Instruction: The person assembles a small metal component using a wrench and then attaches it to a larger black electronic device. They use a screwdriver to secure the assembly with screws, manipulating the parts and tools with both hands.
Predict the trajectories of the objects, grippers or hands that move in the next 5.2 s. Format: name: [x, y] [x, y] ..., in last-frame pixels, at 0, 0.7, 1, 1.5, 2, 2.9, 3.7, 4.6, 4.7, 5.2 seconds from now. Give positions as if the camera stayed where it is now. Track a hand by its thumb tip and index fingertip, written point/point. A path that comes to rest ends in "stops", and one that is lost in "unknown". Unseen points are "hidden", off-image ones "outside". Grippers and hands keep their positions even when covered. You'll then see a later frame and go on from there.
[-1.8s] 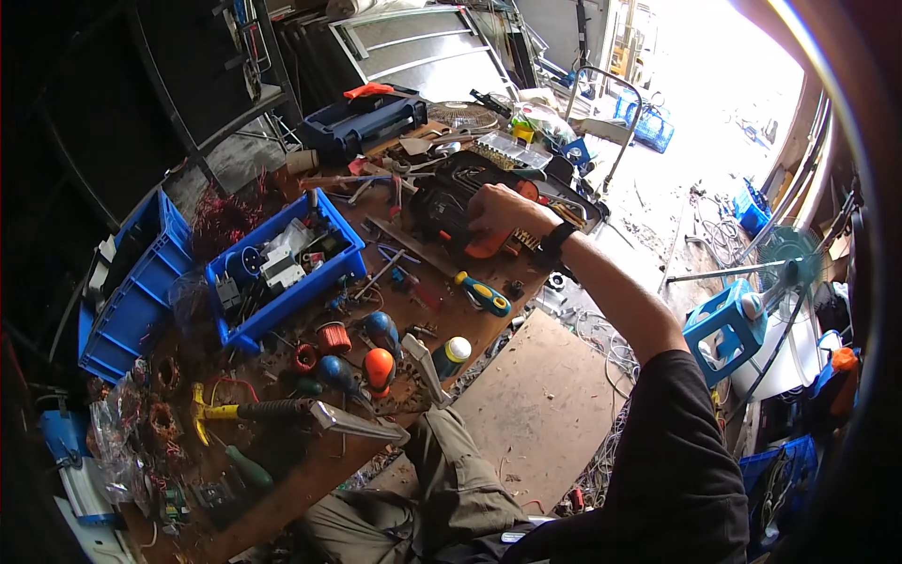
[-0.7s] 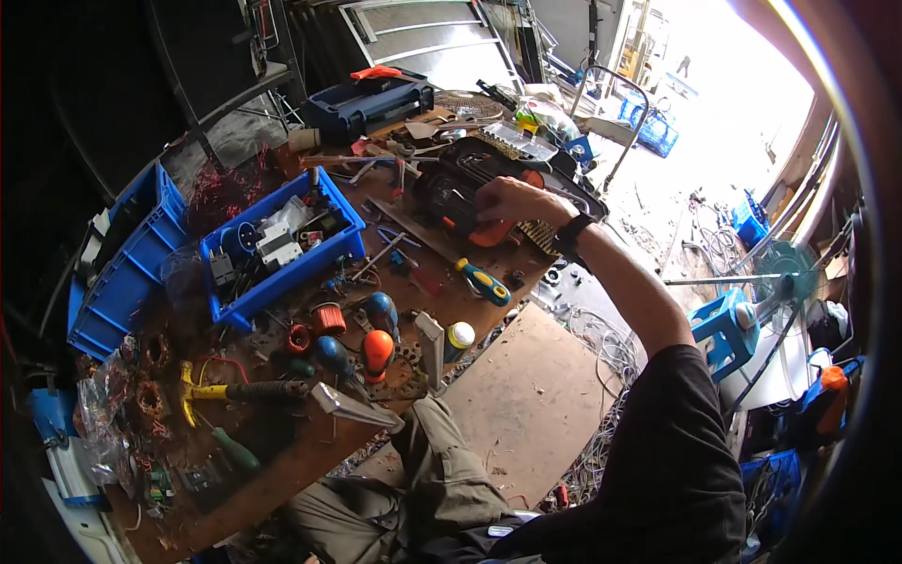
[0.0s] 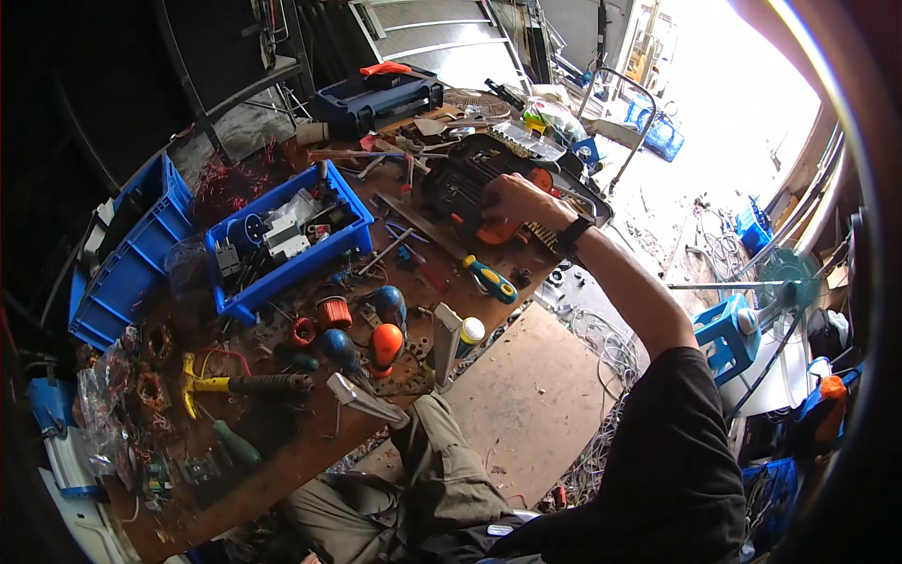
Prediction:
black metal plate with hinged bracket: [234, 451] [234, 451] [234, 451] [234, 451] [234, 451] [238, 451] [239, 518] [246, 545] [242, 546] [238, 553]
green-handled screwdriver: [228, 436] [228, 436] [228, 436] [228, 436] [228, 436] [229, 435] [341, 461] [316, 503] [312, 505] [300, 529]
left hand: [316, 563]/[315, 558] [314, 560]/[311, 553] [315, 560]/[312, 553] [318, 555]/[317, 550] [304, 553]/[300, 545] [218, 474]/[188, 446] [240, 562]/[195, 547] outside outside outside
right hand: [486, 214]/[488, 206] [481, 212]/[489, 207] [479, 212]/[479, 204] [488, 227]/[481, 211] [550, 235]/[540, 218] [260, 463]/[239, 432] [325, 493]/[329, 480] [293, 532]/[307, 528] [289, 535]/[304, 530] [287, 563]/[285, 549]

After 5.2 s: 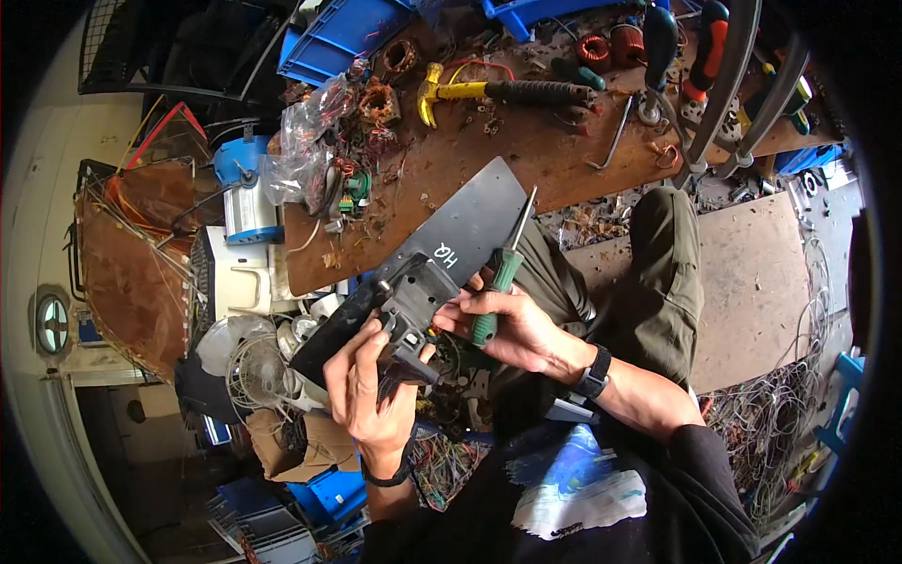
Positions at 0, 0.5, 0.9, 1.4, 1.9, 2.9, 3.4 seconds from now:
black metal plate with hinged bracket: [414, 274] [394, 265] [336, 277] [343, 288] [346, 286] [447, 270] [463, 280]
green-handled screwdriver: [506, 266] [501, 271] [471, 300] [480, 302] [488, 292] [508, 251] [503, 303]
left hand: [416, 350]/[371, 326] [344, 347]/[303, 328] [326, 343]/[349, 313] [351, 339]/[378, 316] [347, 336]/[375, 308] [382, 343]/[342, 317] [424, 348]/[369, 316]
right hand: [469, 301]/[475, 285] [460, 324]/[463, 296] [430, 360]/[437, 332] [438, 360]/[445, 335] [447, 347]/[455, 318] [452, 278]/[450, 256] [477, 275]/[454, 235]

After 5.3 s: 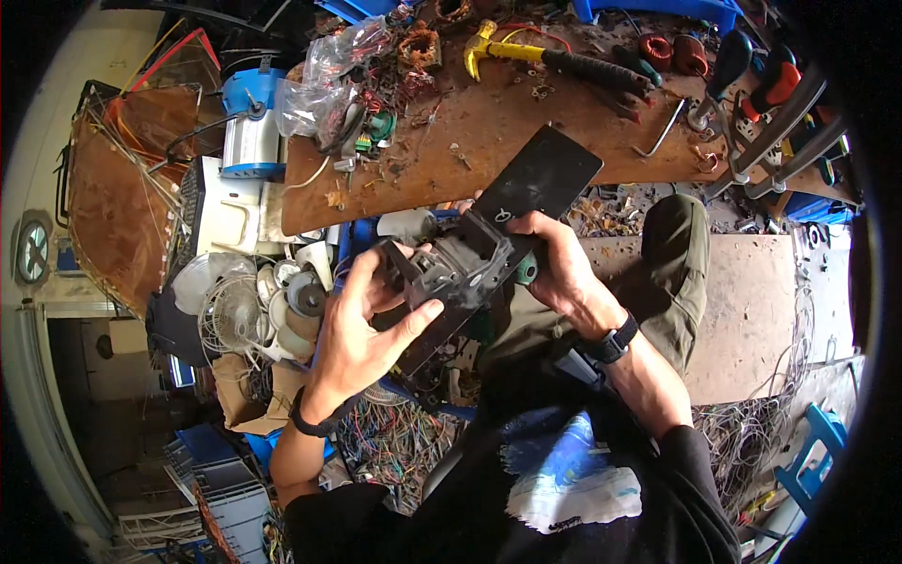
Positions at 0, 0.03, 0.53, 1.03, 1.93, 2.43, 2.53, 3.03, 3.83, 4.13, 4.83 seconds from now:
black metal plate with hinged bracket: [482, 248] [483, 248] [499, 244] [508, 234] [509, 238] [511, 235] [510, 234] [513, 243] [510, 233] [510, 234] [588, 230]
small silver metal socket: [427, 264] [429, 266] [442, 304] [446, 298] [448, 285] [442, 271] [441, 271] [438, 271] [433, 272] [432, 276] [419, 319]
left hand: [434, 306]/[406, 251] [436, 310]/[408, 254] [440, 335]/[423, 286] [453, 337]/[429, 286] [436, 317]/[443, 290] [427, 295]/[429, 278] [431, 296]/[435, 280] [431, 287]/[435, 270] [434, 288]/[419, 269] [428, 286]/[415, 269] [422, 323]/[417, 315]
right hand: [514, 217]/[480, 207] [513, 218]/[480, 206] [517, 230]/[496, 196] [524, 233]/[510, 196] [521, 240]/[520, 206] [527, 233]/[528, 210] [527, 238]/[526, 204] [524, 240]/[521, 194] [525, 230]/[531, 204] [526, 233]/[531, 200] [620, 217]/[617, 198]

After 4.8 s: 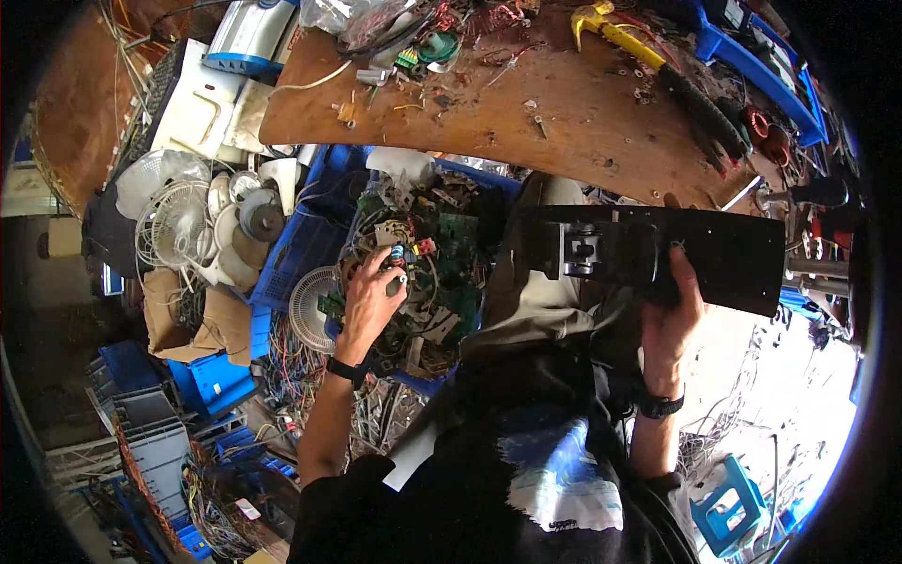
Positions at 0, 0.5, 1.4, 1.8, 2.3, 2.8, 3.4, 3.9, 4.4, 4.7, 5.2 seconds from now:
black metal plate with hinged bracket: [641, 251] [608, 235] [607, 228] [633, 235] [627, 243] [623, 248] [608, 249] [593, 239] [543, 233] [552, 241] [557, 249]
left hand: [403, 283]/[400, 272] [448, 283]/[427, 231] [519, 274]/[496, 191] [536, 317]/[529, 234] [546, 334]/[534, 257] [544, 330]/[526, 243] [553, 365]/[530, 253] [583, 337]/[548, 228] [618, 288]/[589, 201] [656, 308]/[628, 211] [566, 315]/[565, 236]
right hand: [681, 255]/[677, 233] [636, 234]/[630, 214] [622, 220]/[625, 197] [648, 241]/[647, 189] [660, 257]/[645, 198] [650, 251]/[635, 197] [631, 265]/[638, 234] [626, 239]/[606, 210] [593, 251]/[560, 223] [597, 260]/[563, 229] [590, 251]/[556, 232]

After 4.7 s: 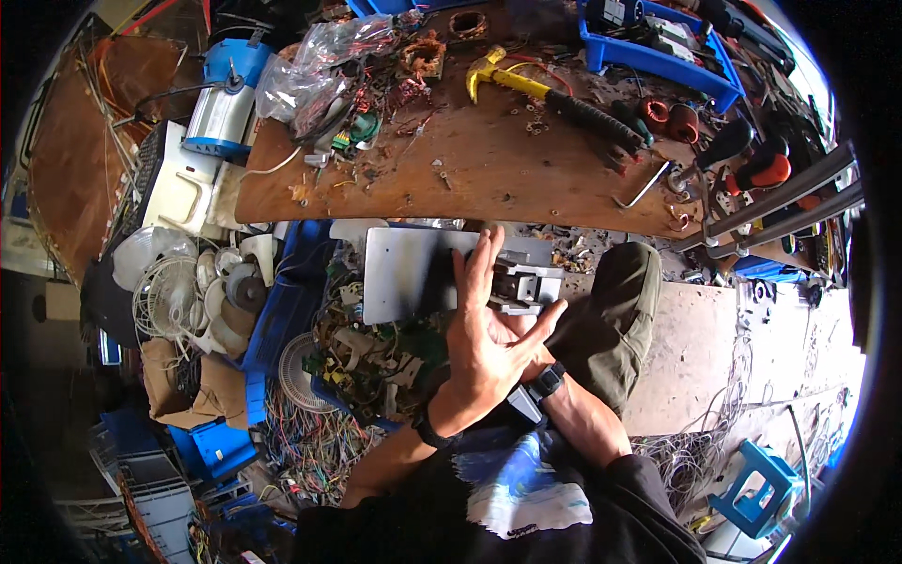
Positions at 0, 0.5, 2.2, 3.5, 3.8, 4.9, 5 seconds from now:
black metal plate with hinged bracket: [454, 274] [462, 279] [488, 278] [408, 260] [409, 265] [462, 264] [463, 264]
green-handled screwdriver: hidden hidden hidden [494, 245] [496, 249] [510, 279] [527, 275]
left hand: [557, 310]/[483, 233] [470, 332]/[442, 265] [458, 361]/[435, 340] [355, 288]/[410, 285] [353, 287]/[410, 281] [426, 321]/[381, 303] [443, 326]/[397, 311]
right hand: [509, 283]/[479, 264] [503, 277]/[475, 267] [538, 222]/[473, 230] [443, 274]/[441, 257] [447, 279]/[440, 263] [484, 279]/[476, 264] [504, 291]/[494, 277]

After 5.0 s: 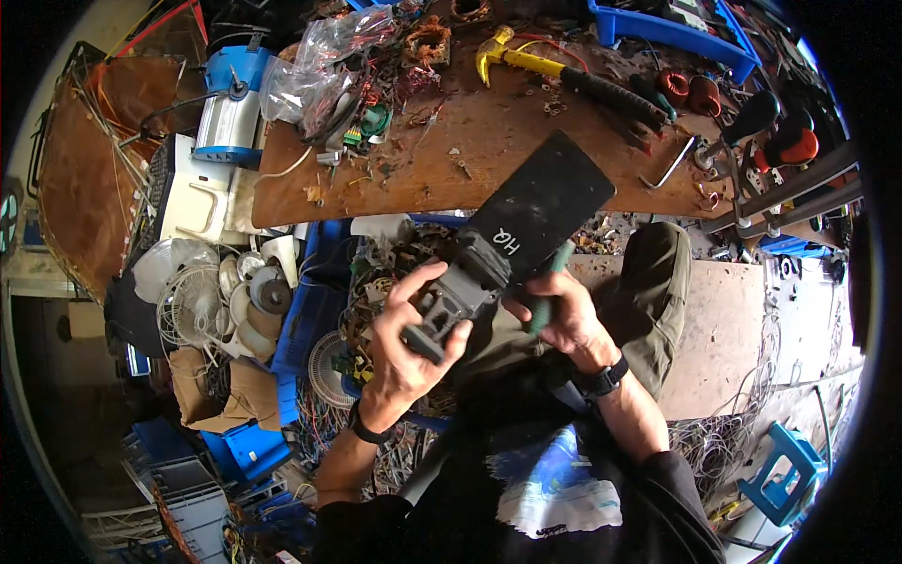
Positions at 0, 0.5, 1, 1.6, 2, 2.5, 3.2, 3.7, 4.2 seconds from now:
black metal plate with hinged bracket: [489, 258] [506, 270] [502, 264] [505, 261] [506, 255] [501, 248] [494, 249] [510, 244] [504, 249]
green-handled screwdriver: [557, 265] [563, 258] [559, 260] [557, 262] [556, 262] [539, 280] [537, 258] [550, 270] [547, 271]
left hand: [472, 324]/[422, 312] [470, 345]/[470, 327] [484, 332]/[479, 298] [488, 343]/[474, 297] [474, 337]/[471, 278] [480, 313]/[448, 240] [463, 294]/[445, 251] [486, 308]/[464, 253] [480, 302]/[463, 250]
right hand: [534, 283]/[523, 269] [561, 244]/[509, 247] [536, 246]/[507, 241] [534, 253]/[509, 244] [536, 243]/[503, 242] [520, 237]/[509, 234] [509, 237]/[498, 241] [531, 235]/[522, 235] [524, 241]/[518, 244]

